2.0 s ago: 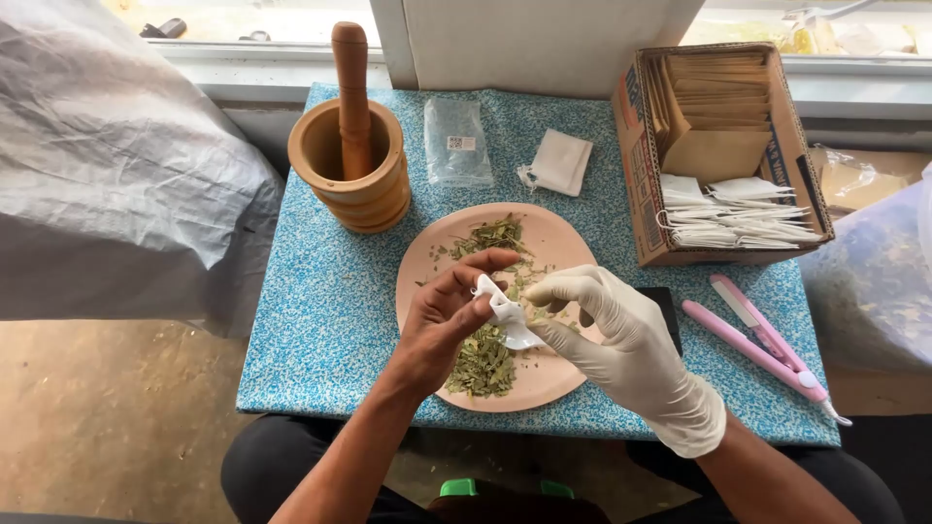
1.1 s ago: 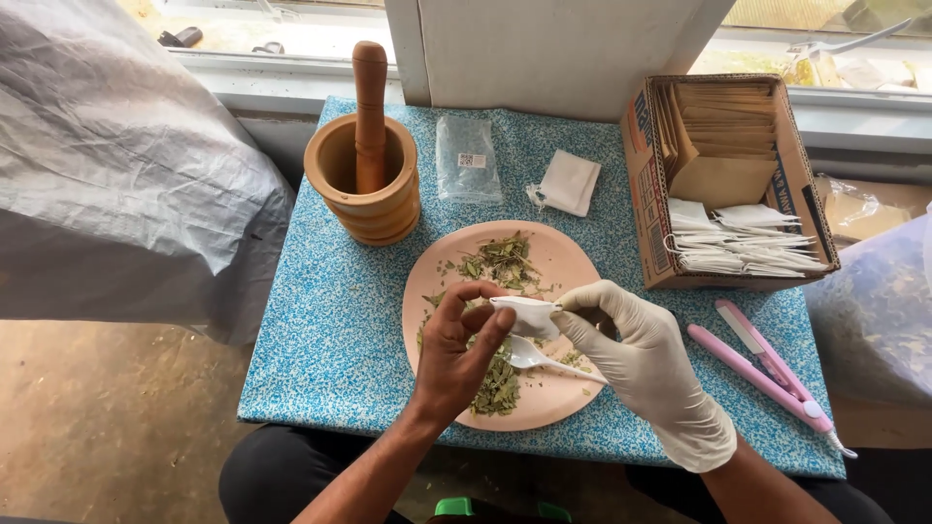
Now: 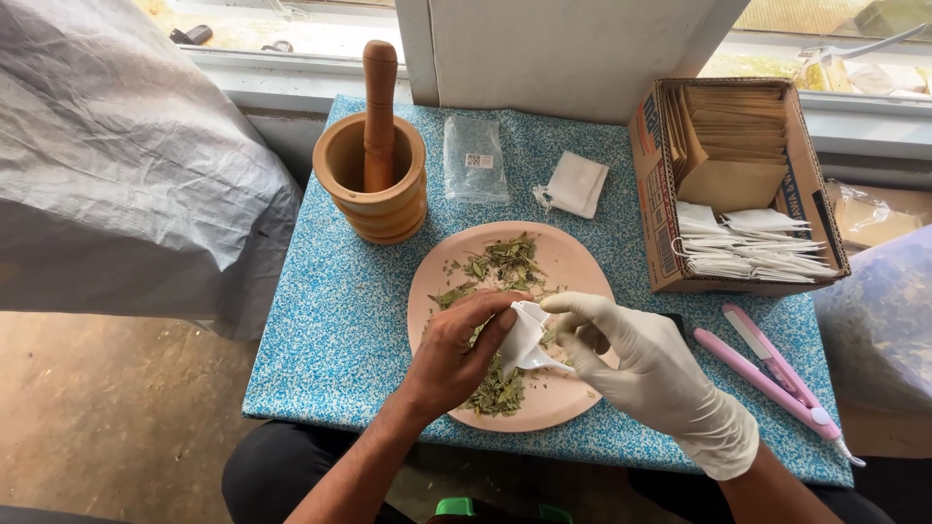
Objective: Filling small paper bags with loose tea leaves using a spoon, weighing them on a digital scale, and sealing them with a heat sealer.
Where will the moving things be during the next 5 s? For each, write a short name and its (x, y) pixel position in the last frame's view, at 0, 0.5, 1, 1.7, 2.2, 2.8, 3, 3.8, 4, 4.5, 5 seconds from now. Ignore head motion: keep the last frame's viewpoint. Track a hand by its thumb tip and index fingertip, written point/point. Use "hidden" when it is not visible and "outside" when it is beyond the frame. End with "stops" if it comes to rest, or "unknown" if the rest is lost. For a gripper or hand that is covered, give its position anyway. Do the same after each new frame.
white drawstring tea bag: (523, 333) (522, 339) (513, 338) (412, 283) (454, 285) (463, 290) (458, 296) (494, 334) (501, 342) (502, 346) (497, 336)
white plastic spoon: (555, 365) (555, 365) (547, 362) (541, 359) (568, 354) (554, 390) (552, 372) (578, 326) (569, 327) (527, 334) (507, 329)
left hand: (510, 316)/(527, 298) (545, 366)/(546, 295) (522, 371)/(527, 292) (422, 302)/(414, 247) (468, 301)/(448, 248) (480, 309)/(453, 254) (472, 316)/(457, 255) (488, 353)/(511, 288) (492, 362)/(520, 297) (500, 377)/(524, 295) (491, 357)/(510, 292)
right hand: (567, 342)/(549, 304) (550, 336)/(546, 336) (546, 338)/(529, 332) (556, 375)/(564, 350) (619, 348)/(598, 345) (581, 390)/(578, 386) (577, 374)/(566, 363) (608, 329)/(589, 312) (596, 324)/(578, 310) (587, 312)/(575, 337) (579, 311)/(559, 333)

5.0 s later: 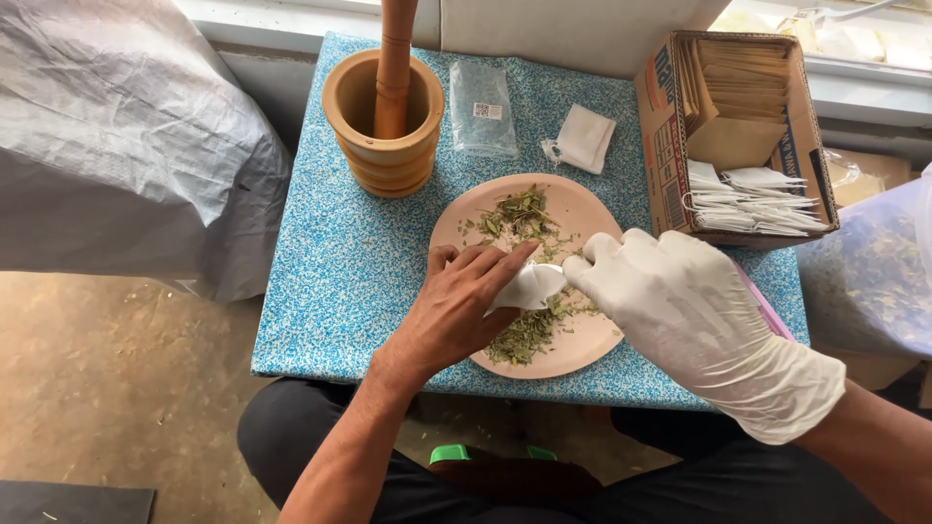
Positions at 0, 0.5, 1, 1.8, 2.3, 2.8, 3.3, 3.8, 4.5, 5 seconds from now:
white drawstring tea bag: (518, 288) (471, 256) (458, 240) (477, 260) (473, 267) (479, 271) (505, 295) (520, 306) (519, 297) (495, 267)
white plastic spoon: (556, 277) (611, 294) (575, 367) (575, 321) (605, 331) (579, 310) (607, 293) (581, 296) (579, 282) (619, 275)
left hand: (510, 309)/(535, 244) (472, 283)/(489, 227) (479, 257)/(482, 218) (479, 287)/(501, 234) (477, 290)/(499, 239) (478, 293)/(505, 241) (503, 322)/(524, 265) (521, 332)/(536, 278) (525, 325)/(538, 268) (525, 299)/(520, 247)
right hand: (615, 259)/(594, 281) (643, 307)/(629, 280) (597, 367)/(593, 360) (601, 328)/(588, 315) (626, 332)/(624, 325) (604, 314)/(599, 310) (636, 300)/(616, 284) (628, 284)/(609, 296) (656, 273)/(628, 295) (646, 288)/(639, 263)

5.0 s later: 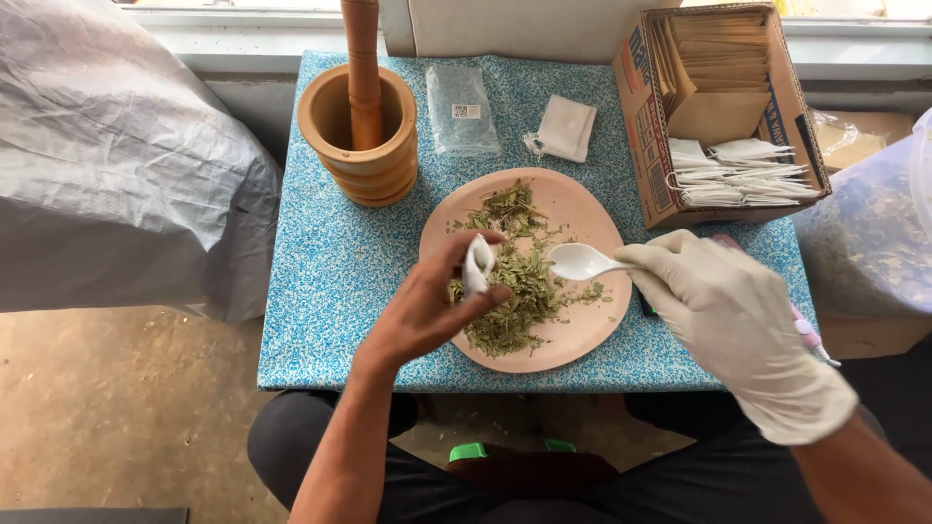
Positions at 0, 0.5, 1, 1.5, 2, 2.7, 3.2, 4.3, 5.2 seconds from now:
white drawstring tea bag: (478, 266) (453, 260) (461, 267) (482, 246) (581, 197) (598, 185) (610, 186) (609, 184) (681, 246)
white plastic spoon: (600, 263) (587, 288) (554, 282) (581, 277) stops
left hand: (508, 295)/(502, 244) (434, 248)/(482, 200) (453, 270)/(496, 211) (489, 261)/(497, 182) (577, 252)/(543, 143) (571, 201)/(571, 191) (593, 201)/(585, 184) (588, 183)/(576, 182) (444, 217)/(449, 211)
right hand: (628, 274)/(620, 250) (619, 309)/(612, 296) (572, 317)/(564, 291) (547, 244)/(543, 231) (571, 211)/(572, 197) (594, 179)/(598, 175) (626, 178)/(627, 171) (633, 181)/(630, 174) (708, 256)/(698, 244)

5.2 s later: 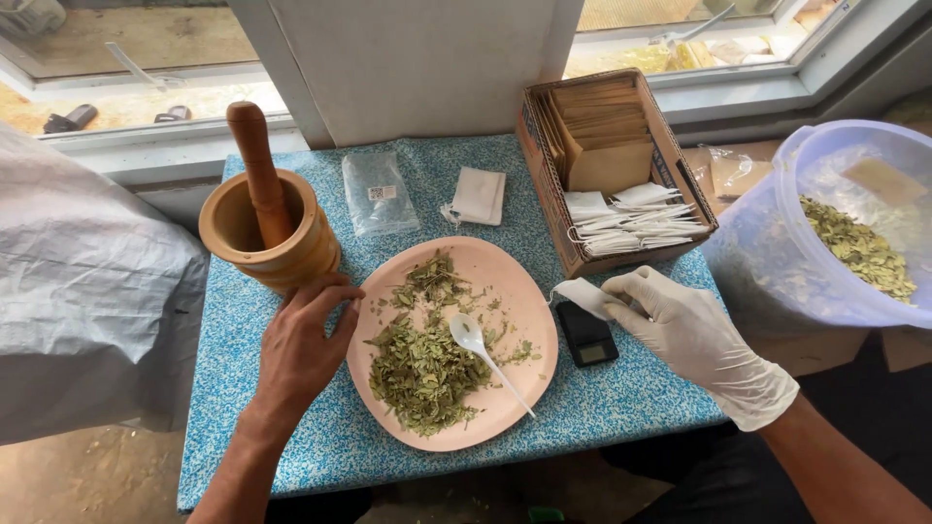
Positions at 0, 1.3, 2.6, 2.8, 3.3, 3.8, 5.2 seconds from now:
white drawstring tea bag: (585, 297) (570, 306) (361, 272) (362, 273) (365, 276) (351, 270) (342, 273)
left hand: (352, 302)/(360, 294) (320, 318)/(326, 284) (358, 281)/(374, 281) (360, 282)/(375, 282) (362, 285)/(377, 283) (344, 278)/(362, 279) (339, 285)/(351, 268)
right hand: (611, 304)/(600, 293) (588, 316)/(589, 313) (645, 352)/(620, 342) (627, 356)/(614, 343) (585, 340)/(589, 301) (591, 337)/(593, 320) (642, 212)/(680, 158)

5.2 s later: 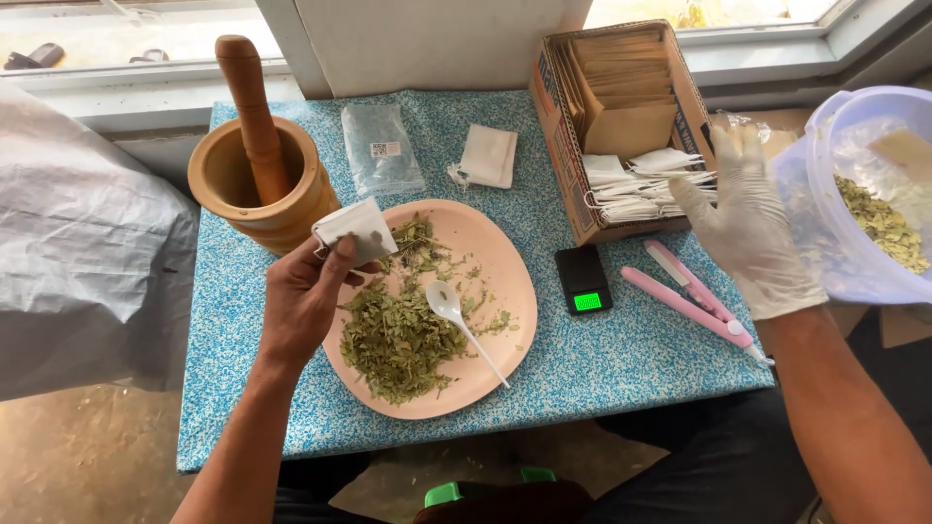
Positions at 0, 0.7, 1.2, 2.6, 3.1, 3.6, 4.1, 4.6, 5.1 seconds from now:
white drawstring tea bag: (355, 233) (480, 258) (540, 251) (582, 270) (582, 270) (557, 269) (570, 248) (453, 270) (422, 276)
left hand: (351, 246)/(363, 228) (467, 269)/(479, 281) (443, 260)/(459, 238) (363, 259)/(375, 245) (356, 259)/(368, 243) (348, 260)/(360, 243) (351, 270)/(365, 252) (448, 302)/(444, 267) (397, 272)/(411, 267)
right hand: (674, 181)/(718, 124) (511, 261)/(498, 242) (546, 253)/(545, 242) (686, 200)/(661, 193) (581, 250)/(570, 240) (543, 292)/(565, 265) (562, 232)/(594, 236) (467, 237)/(485, 239) (461, 264)/(460, 239)

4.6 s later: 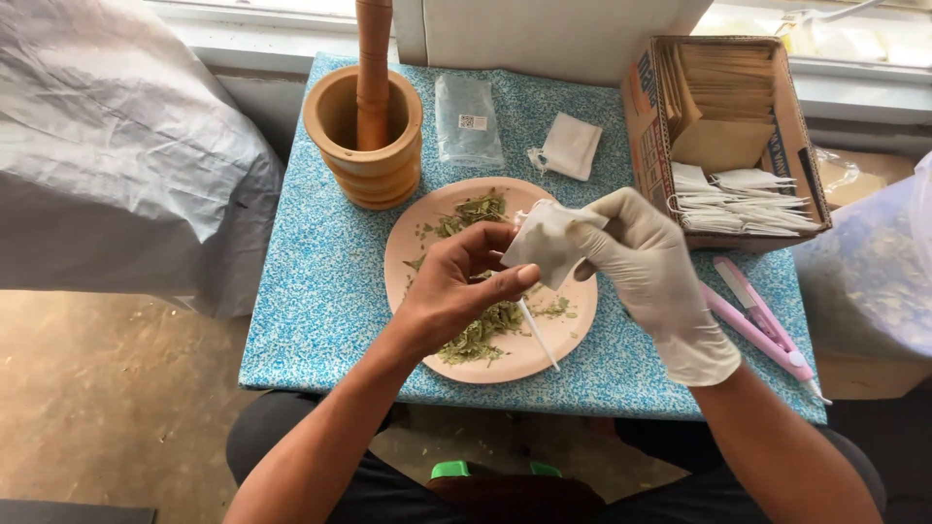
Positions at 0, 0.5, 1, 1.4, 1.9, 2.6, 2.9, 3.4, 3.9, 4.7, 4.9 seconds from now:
white drawstring tea bag: (550, 243) (518, 244) (515, 250) (517, 251) (520, 258) (512, 269) (504, 265) (460, 239) (472, 249) (492, 264) (487, 265)
white plastic spoon: (526, 311) (526, 311) (526, 311) (526, 311) (526, 311) (526, 311) (526, 311) (523, 301) (540, 273) (544, 271) (531, 268)
left hand: (540, 273)/(534, 241) (491, 237)/(500, 236) (483, 234)/(507, 239) (498, 239)/(526, 251) (526, 304)/(525, 235) (500, 272)/(523, 231) (498, 303)/(511, 240) (463, 286)/(471, 224) (456, 276)/(472, 230) (476, 278)/(494, 222) (483, 293)/(504, 229)
right hand: (562, 216)/(576, 223) (552, 241)/(553, 218) (544, 282)/(555, 236) (547, 264)/(555, 255) (557, 262)/(554, 256) (534, 253)/(533, 264) (529, 258)/(520, 256) (527, 320)/(539, 289) (556, 294)/(550, 265) (567, 291)/(548, 262) (552, 279)/(535, 260)

